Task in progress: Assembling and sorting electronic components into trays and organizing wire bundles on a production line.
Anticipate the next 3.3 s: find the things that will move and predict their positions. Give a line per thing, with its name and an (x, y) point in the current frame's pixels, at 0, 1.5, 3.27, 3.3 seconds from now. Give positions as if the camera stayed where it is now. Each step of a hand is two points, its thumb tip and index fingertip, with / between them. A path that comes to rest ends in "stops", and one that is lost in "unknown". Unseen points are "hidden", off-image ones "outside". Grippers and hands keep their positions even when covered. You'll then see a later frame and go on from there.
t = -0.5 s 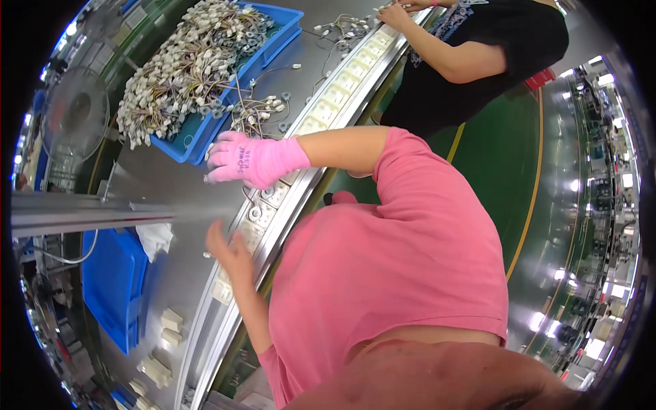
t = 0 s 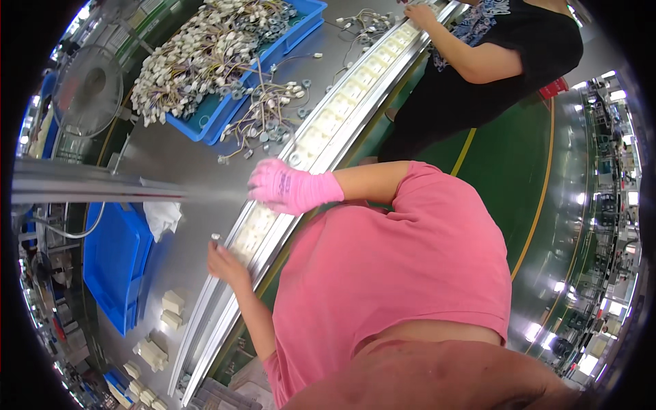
cream plastic housing: (171, 320) (171, 320) (163, 333) (163, 333)
small white wire connector: (215, 237) (207, 253) stops
left hand: (221, 247)/(211, 241) (183, 371)/(176, 368) (154, 342)/(155, 330) (153, 342)/(154, 330)
right hand: (270, 207)/(253, 198) (178, 311)/(169, 301) (161, 350)/(153, 341) (160, 350)/(152, 342)

